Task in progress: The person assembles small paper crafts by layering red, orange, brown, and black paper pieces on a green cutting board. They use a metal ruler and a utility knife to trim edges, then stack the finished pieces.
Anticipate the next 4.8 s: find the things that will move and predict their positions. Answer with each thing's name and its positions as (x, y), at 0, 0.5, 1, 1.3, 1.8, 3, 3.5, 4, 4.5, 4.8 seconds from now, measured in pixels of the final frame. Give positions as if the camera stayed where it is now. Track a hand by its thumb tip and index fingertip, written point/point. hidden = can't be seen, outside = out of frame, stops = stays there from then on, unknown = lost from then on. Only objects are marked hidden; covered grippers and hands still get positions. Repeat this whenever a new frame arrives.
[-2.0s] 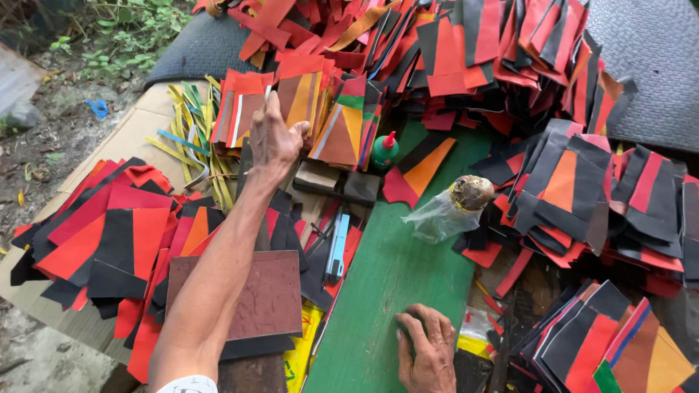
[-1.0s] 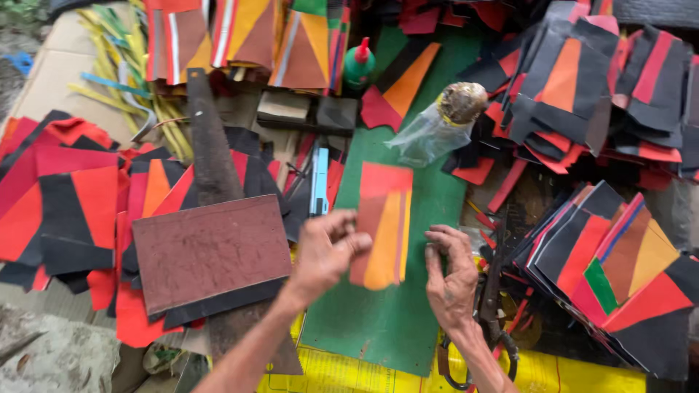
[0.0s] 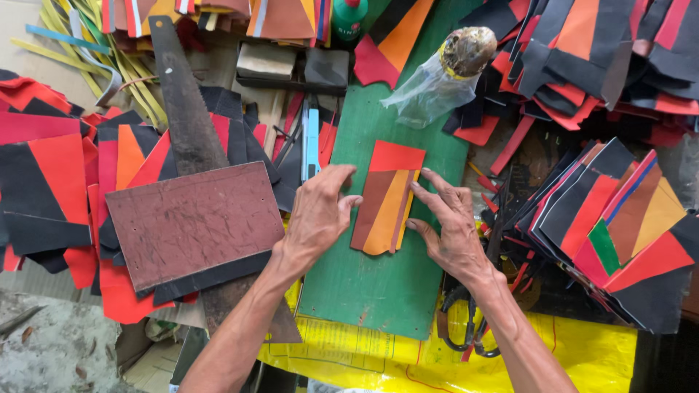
left hand: (356, 202)/(355, 170) (358, 214)/(373, 163) (358, 215)/(375, 165) (359, 216)/(375, 166) (358, 216)/(374, 166) (374, 239)/(398, 181) (377, 233)/(395, 176) (376, 229)/(386, 177) (353, 243)/(381, 188) (353, 239)/(381, 182)
right hand: (411, 227)/(413, 185) (410, 231)/(415, 185) (409, 234)/(414, 186) (410, 234)/(415, 187) (397, 241)/(415, 187) (415, 224)/(416, 180) (390, 248)/(414, 172) stops

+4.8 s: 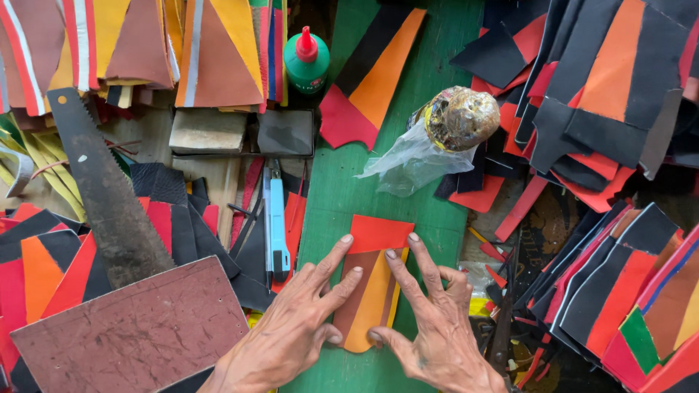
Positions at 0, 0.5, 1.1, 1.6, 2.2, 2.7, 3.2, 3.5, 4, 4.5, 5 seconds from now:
brown and orange patchwork piece with red top: (371, 283) (373, 285) (376, 287) (368, 285) (364, 278) (373, 257) (381, 256) (378, 254) (369, 266) (370, 275) (370, 276)
reddish-brown rectangular board with black backing: (133, 338) (133, 338) (133, 338) (133, 338) (133, 338) (161, 322) (160, 294) (174, 299) (174, 299) (174, 299) (203, 245)
black and red patchwork piece with crimson top: outside outside outside outside outside outside outside outside outside (291, 273) (293, 277)
left hand: (332, 339)/(361, 272) (352, 324)/(358, 277) (367, 330)/(362, 278) (301, 285)/(300, 257) (240, 372)/(210, 350) (150, 349)/(7, 364) (47, 354)/(28, 339) outside outside (260, 320)/(247, 298) (185, 276)/(122, 219)
right hand: (373, 343)/(391, 258) (394, 326)/(386, 261) (387, 334)/(389, 263) (378, 340)/(386, 256) (374, 330)/(381, 250) (382, 311)/(393, 230) (393, 305)/(400, 228) (392, 305)/(398, 230) (384, 316)/(391, 241) (378, 331)/(389, 248) (380, 331)/(391, 248)

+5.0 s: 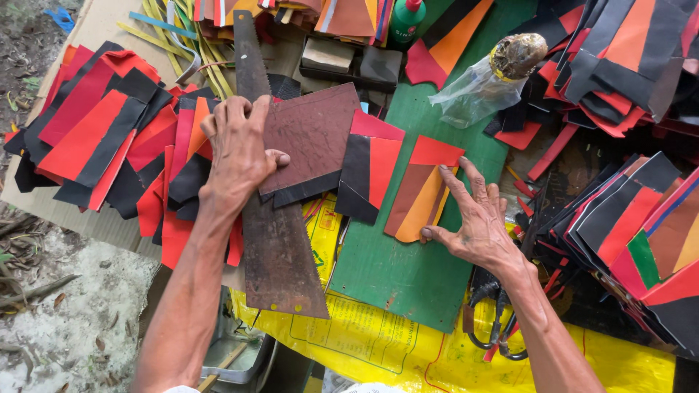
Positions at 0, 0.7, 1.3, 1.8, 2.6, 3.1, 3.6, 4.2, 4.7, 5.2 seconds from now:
reddish-brown rectangular board with black backing: (306, 139) (163, 118) stops
black and red patchwork piece with crimson top: (369, 166) (369, 166) (380, 165) (383, 168) (387, 169) (396, 173) (373, 148) (315, 156) (325, 159) (378, 178)
left hand: (286, 161)/(265, 101) (303, 165)/(281, 128) (362, 180)/(353, 157) (358, 171)/(357, 155) (365, 172)/(362, 156) (372, 172)/(371, 160) (354, 158)/(352, 139) (292, 172)/(293, 159) (302, 159)/(286, 125) (387, 142)/(385, 112)
right hand: (422, 239)/(444, 170) (424, 237)/(443, 168) (423, 239)/(444, 170) (425, 240)/(445, 170) (427, 241)/(449, 172) (432, 242)/(456, 172) (444, 241)/(453, 173) (445, 240)/(449, 172) (439, 227)/(450, 173) (436, 233)/(454, 172)

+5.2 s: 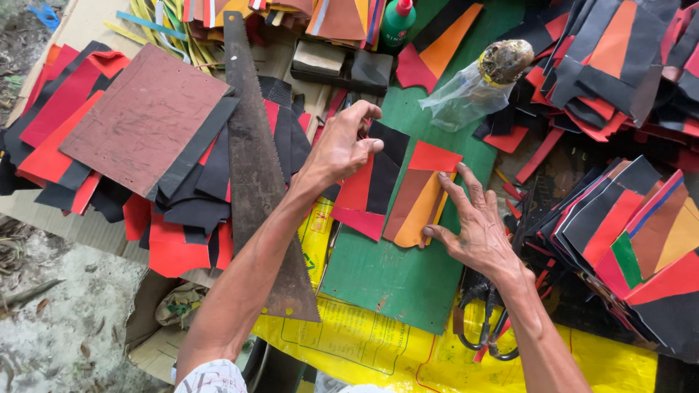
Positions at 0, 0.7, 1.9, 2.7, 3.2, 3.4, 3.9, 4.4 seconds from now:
black and red patchwork piece with crimson top: (369, 180) (302, 203) (380, 173) (385, 170) (391, 169) (358, 147) (283, 151) (223, 144)
left hand: (378, 145)/(376, 115) (289, 236)/(285, 215) (353, 203)/(348, 187) (357, 204)/(354, 179) (359, 202)/(357, 178) (333, 195)/(334, 178) (269, 192)/(266, 178) (209, 194)/(197, 178)

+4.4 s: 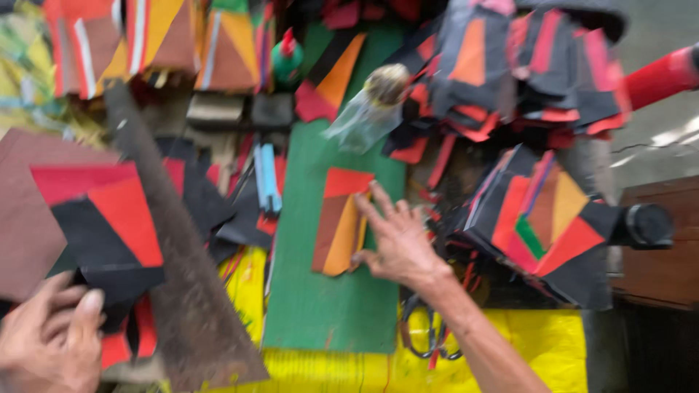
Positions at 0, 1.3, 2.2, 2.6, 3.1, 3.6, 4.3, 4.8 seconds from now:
brown and orange patchwork piece with red top: (342, 222) (342, 218) (342, 218) (342, 218) (343, 211) (350, 208) (356, 198) (356, 198)
black and red patchwork piece with crimson top: (104, 229) hidden (131, 215) stops
black patchwork piece with crimson stripe: (598, 74) (607, 92) (662, 109) (395, 219) (389, 217) (389, 211) (402, 204) (402, 204)
left hand: (111, 280)/(93, 266) (497, 124)/(495, 84) (347, 160)/(341, 140) (334, 204)/(329, 187) (349, 238)/(351, 210) (348, 237)/(351, 210) (306, 216)/(304, 195) (283, 249)/(275, 225)
right hand: (358, 263)/(358, 192) (620, 106)/(633, 93) (651, 157)/(668, 140) (428, 268)/(432, 240) (401, 268)/(410, 222) (400, 267)/(408, 222) (408, 265)/(413, 227) (401, 265)/(409, 226)

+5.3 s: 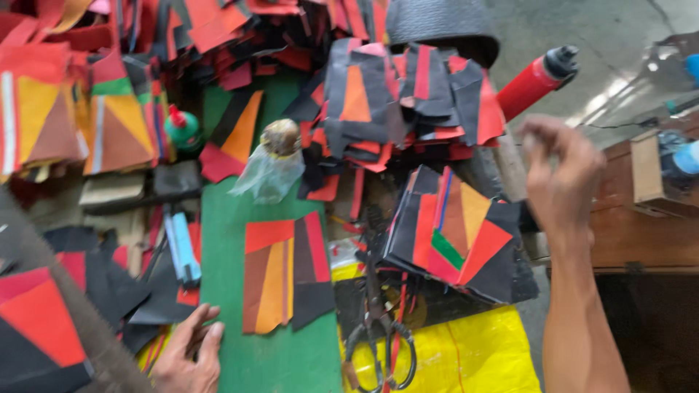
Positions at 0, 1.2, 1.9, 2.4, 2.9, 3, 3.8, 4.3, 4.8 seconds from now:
brown and orange patchwork piece with red top: (268, 275) (268, 275) (268, 275) (268, 275) (268, 275) (268, 275) (245, 271) (246, 278) (228, 281)
black patchwork piece with crimson stripe: (311, 270) (311, 270) (363, 236) (495, 143) (500, 142) (487, 121) (415, 120) stops
black piece with red triangle: (476, 104) (294, 279) (276, 272) (331, 275) (311, 237) (315, 266) (315, 259) stops
left hand: (216, 329)/(203, 310) (274, 301)/(267, 280) (251, 292)/(247, 270) (316, 283)/(312, 274) (279, 250)/(279, 241) (296, 269)/(292, 260) (263, 283)/(227, 265) (254, 282)/(227, 266) (222, 283)/(209, 272)
right hand: (533, 139)/(527, 134) (324, 307)/(325, 293) (391, 268)/(397, 261) (519, 165)/(513, 169) (506, 170)/(504, 173) (501, 169)/(500, 172) (317, 286)/(332, 247) (319, 279)/(330, 248) (320, 276)/(329, 247)

